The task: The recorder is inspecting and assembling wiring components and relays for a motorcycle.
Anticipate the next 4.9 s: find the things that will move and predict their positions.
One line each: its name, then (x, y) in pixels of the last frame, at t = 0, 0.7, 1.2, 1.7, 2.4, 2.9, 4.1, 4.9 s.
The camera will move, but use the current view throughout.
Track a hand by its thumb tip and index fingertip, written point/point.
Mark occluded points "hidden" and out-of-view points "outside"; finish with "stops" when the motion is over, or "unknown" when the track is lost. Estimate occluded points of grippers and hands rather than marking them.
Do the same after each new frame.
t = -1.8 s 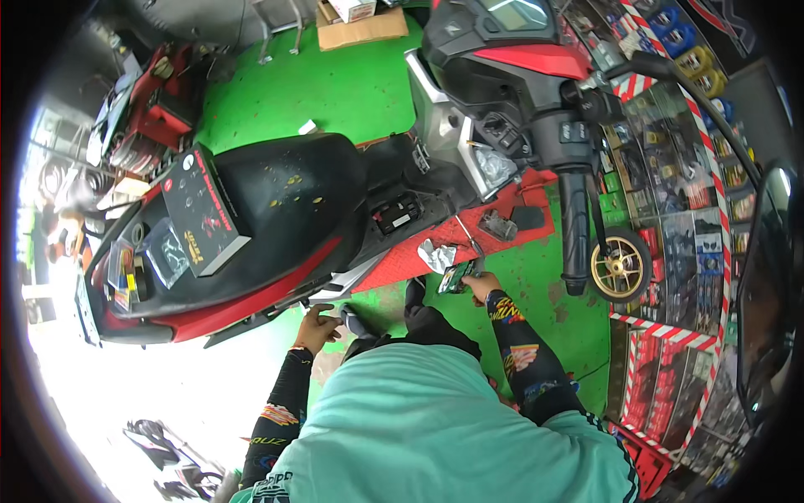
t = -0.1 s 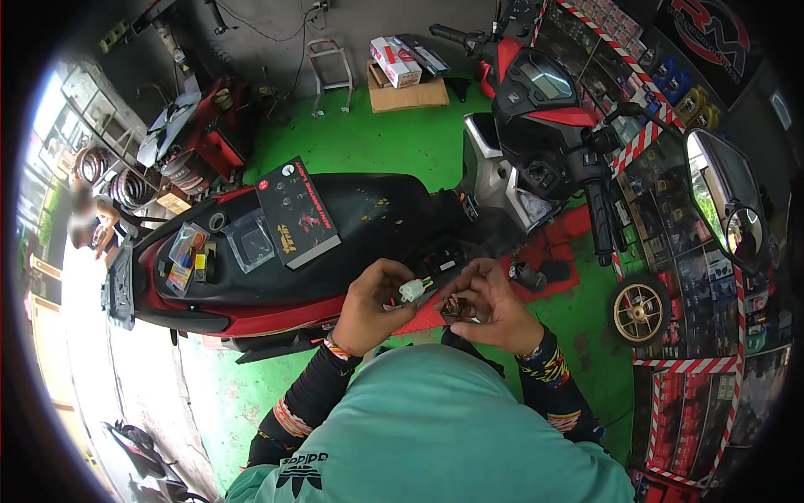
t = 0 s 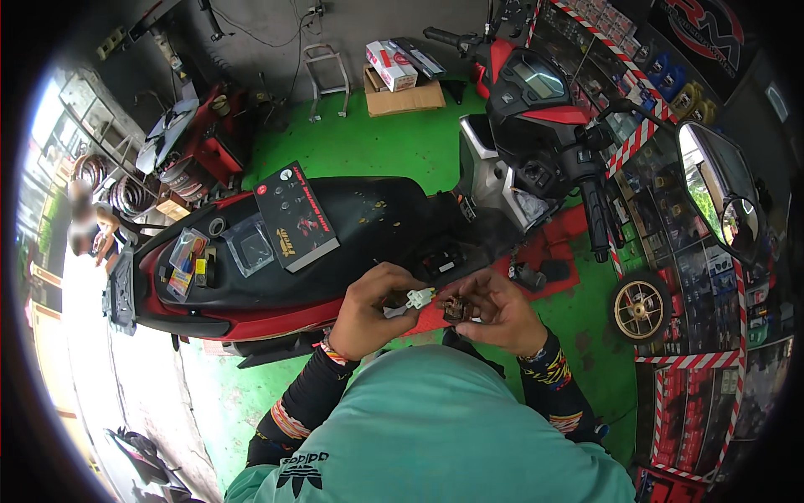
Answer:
white connector with coloured wires: (418, 299) (423, 311) (418, 301) (410, 307) (406, 315) (409, 318) (399, 281) (398, 311)
clear relay with copper coil: (455, 309) (465, 293) (466, 297) (454, 291) (448, 305) (442, 300) (391, 262) (380, 307)
left hand: (408, 310)/(419, 285) (434, 322)/(417, 296) (437, 323)/(439, 283) (407, 327)/(415, 289) (409, 333)/(406, 303) (411, 338)/(407, 303) (416, 307)/(380, 276) (401, 327)/(399, 301)
right hand: (460, 328)/(460, 285) (491, 274)/(455, 277) (490, 252)/(453, 279) (480, 257)/(441, 278) (444, 305)/(431, 288) (432, 307)/(426, 294) (396, 293)/(391, 248) (400, 299)/(397, 289)

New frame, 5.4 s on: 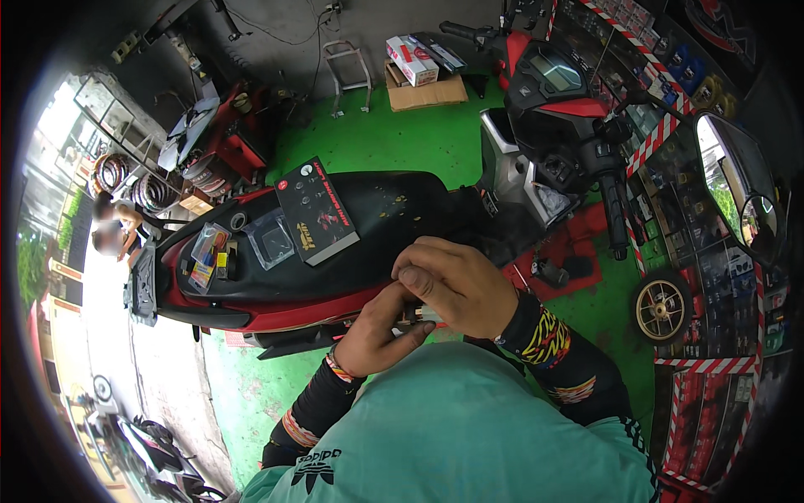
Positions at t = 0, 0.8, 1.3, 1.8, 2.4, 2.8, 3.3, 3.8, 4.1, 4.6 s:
white connector with coloured wires: (428, 314) (444, 315) (455, 328) (448, 315) (427, 341) (427, 356) (428, 374) (423, 369) (420, 365) (414, 359)
clear relay with copper coil: (410, 314) (423, 320) (434, 328) (423, 306) (404, 337) (408, 356) hidden hidden hidden hidden
left hand: (428, 328)/(425, 296) (442, 336)/(442, 300) (454, 350)/(456, 319) (404, 323)/(399, 233) (340, 270)/(382, 208) (381, 306)/(403, 224) (415, 334)/(392, 259) (415, 348)/(389, 262) (431, 344)/(388, 265) (410, 327)/(374, 252)
right hand: (406, 286)/(404, 275) (448, 287)/(404, 288) (506, 300)/(408, 307) (517, 289)/(424, 270) (466, 322)/(402, 300) (475, 343)/(401, 279) (477, 360)/(399, 312) (452, 378)/(384, 321) (453, 376)/(384, 325) (450, 353)/(380, 295)

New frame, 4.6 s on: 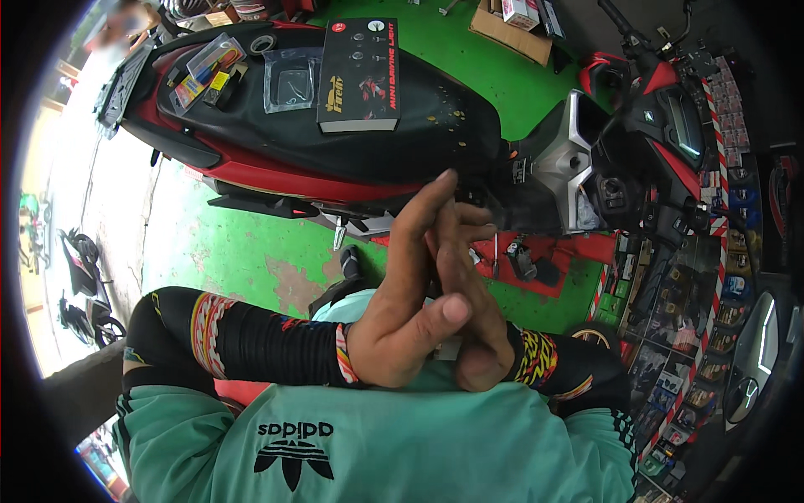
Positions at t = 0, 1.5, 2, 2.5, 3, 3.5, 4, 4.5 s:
white connector with coloured wires: (447, 348) (428, 317) hidden hidden hidden hidden (447, 246) (496, 263)
clear relay with copper coil: hidden hidden hidden hidden hidden hidden (422, 241) (467, 270)
left hand: (472, 310)/(448, 169) (443, 235)/(458, 207) (444, 279)/(454, 217) (433, 270)/(437, 229) (441, 247)/(443, 215) (438, 249)/(442, 218) (395, 194)/(408, 117) (379, 384)/(393, 260)
right hand: (493, 359)/(434, 234) (460, 205)/(406, 215) (449, 233)/(409, 230) (418, 242)/(397, 249) (427, 232)/(405, 233) (412, 239)/(400, 226) (517, 192)/(451, 183) (544, 205)/(478, 201)

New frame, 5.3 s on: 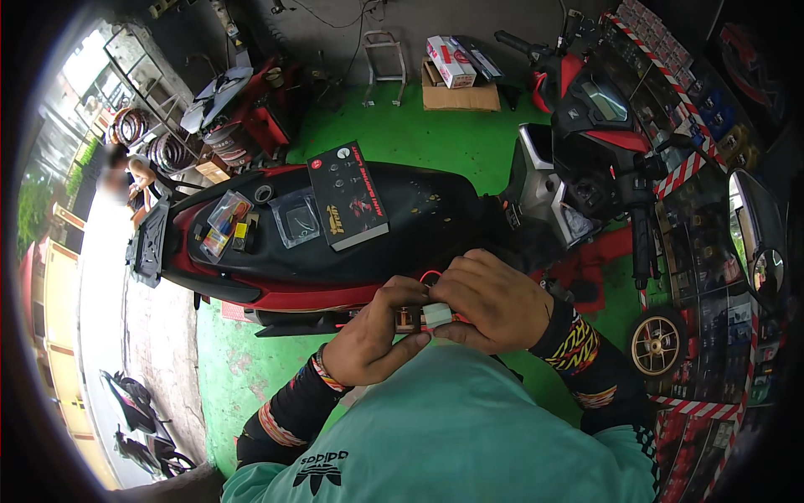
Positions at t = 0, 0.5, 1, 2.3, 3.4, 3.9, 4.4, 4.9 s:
white connector with coloured wires: (436, 316) (434, 311) (433, 317) (418, 309) hidden (489, 335) (489, 344) (458, 367)
clear relay with copper coil: (407, 319) (406, 317) (404, 324) hidden hidden (471, 335) (470, 344) (446, 369)
left hand: (424, 334)/(422, 295) (420, 333)/(412, 296) (418, 343)/(411, 304) (388, 308)/(427, 312) (413, 365)/(436, 318) (419, 277)/(435, 245) (457, 290)/(473, 244) (446, 322)/(442, 271)
right hand: (439, 334)/(435, 293) (420, 329)/(431, 292) (433, 335)/(438, 286) (555, 209)/(466, 240) (383, 396)/(395, 366) (506, 320)/(444, 312) (522, 348)/(463, 299) (508, 362)/(442, 310)

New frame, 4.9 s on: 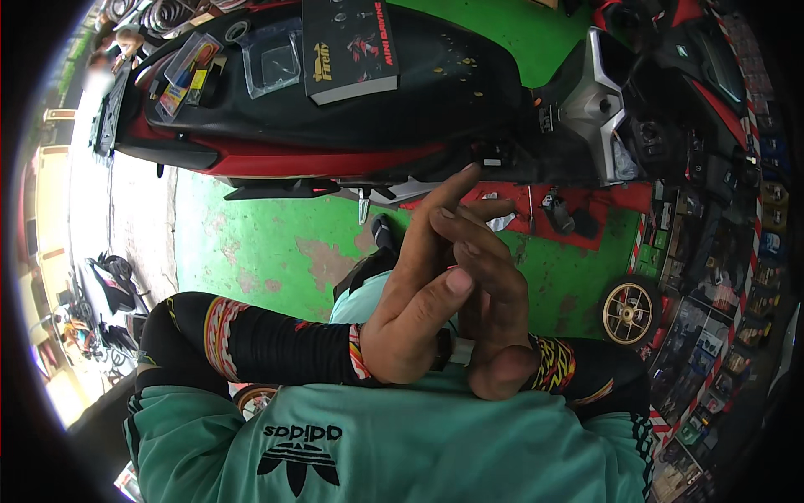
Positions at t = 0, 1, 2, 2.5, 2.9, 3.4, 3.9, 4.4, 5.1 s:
white connector with coloured wires: (462, 351) (475, 295) (408, 175) (433, 187) (453, 186) hidden hidden hidden (291, 153)
clear relay with copper coil: (443, 348) (442, 287) hidden (400, 185) (421, 182) (441, 203) (472, 119) (398, 105) (304, 119)
left hand: (465, 277)/(469, 170) (325, 116)/(390, 60) (374, 156)/(424, 157) (407, 186)/(405, 162) (430, 215)/(414, 155) (448, 231)/(427, 186) (210, 142)/(196, 127) (180, 100)/(168, 91) (149, 124)/(135, 107)
right hand: (536, 361)/(459, 245) (593, 218)/(434, 196) (416, 286)/(450, 201) (438, 237)/(462, 164) (456, 199)/(446, 170) (445, 225)/(435, 183) (469, 143)/(471, 117) (390, 123)/(399, 89) (294, 152)/(303, 91)

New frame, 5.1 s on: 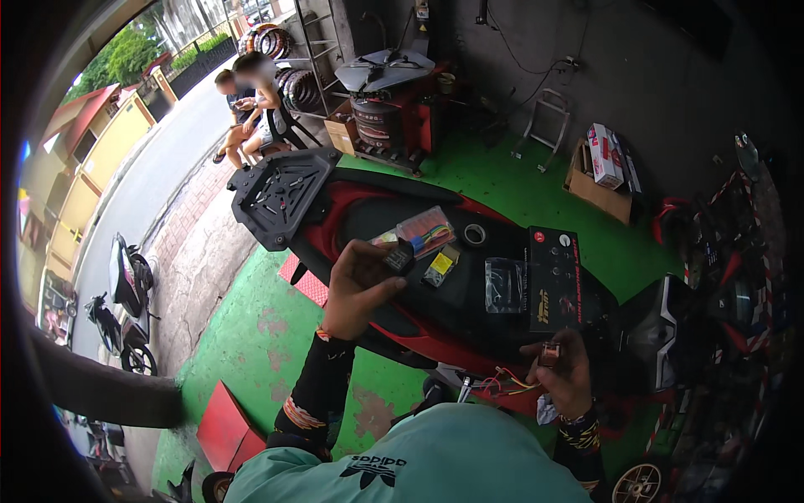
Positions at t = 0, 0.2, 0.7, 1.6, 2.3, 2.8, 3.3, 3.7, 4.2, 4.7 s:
white connector with coloured wires: (533, 372) (544, 369) (597, 387) (621, 398) (610, 403) (612, 416) (606, 407) (601, 400) (596, 392) (602, 387)
clear relay with copper coil: (550, 355) (555, 351) (605, 369) (627, 381) (620, 386) (625, 402) (622, 414) (618, 405) (601, 375) (614, 373)
black relay with yellow fuse: (398, 258) (457, 304) (546, 347) (583, 364) (570, 366) (593, 386) (601, 406) (600, 398) (564, 375) (552, 363)
left hand: (397, 278)/(381, 246) (461, 340)/(456, 281) (532, 357)/(547, 326) (581, 365)/(585, 344) (563, 354)/(569, 350) (602, 362)/(592, 379) (619, 376)/(594, 402) (601, 391)/(593, 387) (572, 389)/(563, 365) (562, 375)/(549, 357)
right hand: (537, 373)/(550, 334) (540, 374)/(553, 334) (605, 386)/(604, 353) (634, 392)/(627, 362) (619, 399)/(621, 369) (619, 418)/(627, 384) (590, 426)/(607, 382) (585, 416)/(601, 379) (633, 369)/(598, 351) (613, 386)/(612, 362)

